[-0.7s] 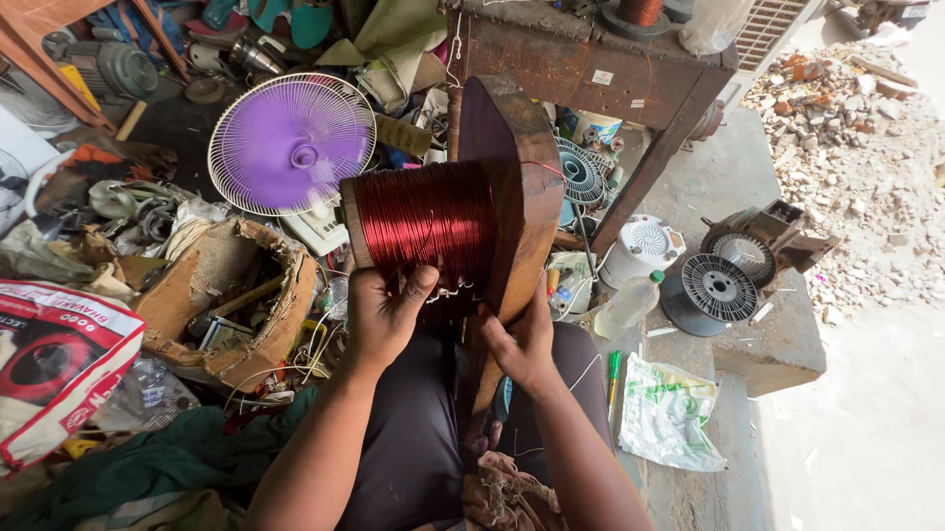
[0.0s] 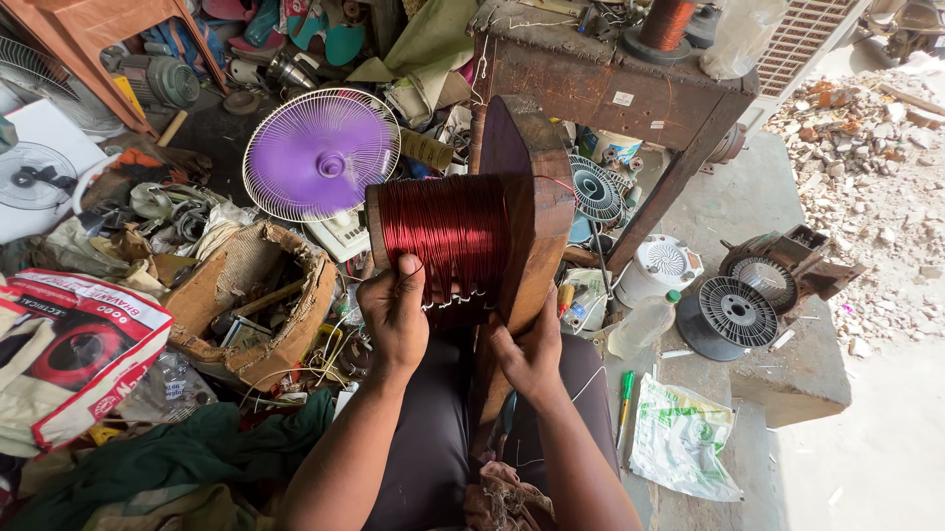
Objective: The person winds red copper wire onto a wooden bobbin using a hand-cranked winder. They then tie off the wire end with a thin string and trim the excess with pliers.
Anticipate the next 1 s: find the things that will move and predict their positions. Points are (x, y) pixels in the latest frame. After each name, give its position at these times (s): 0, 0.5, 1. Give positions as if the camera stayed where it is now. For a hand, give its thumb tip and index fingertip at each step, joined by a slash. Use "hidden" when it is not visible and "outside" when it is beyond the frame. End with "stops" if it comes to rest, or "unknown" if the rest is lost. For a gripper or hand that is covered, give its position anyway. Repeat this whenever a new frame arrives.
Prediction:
wooden bobbin of red copper wire: (439, 240) (454, 234) (473, 231)
wooden winder frame: (529, 236) (543, 233) (555, 229)
left hand: (414, 259)/(413, 305) (432, 238)/(374, 181) (446, 223)/(429, 166)
right hand: (495, 317)/(527, 272) (505, 317)/(542, 272) (515, 305)/(553, 262)

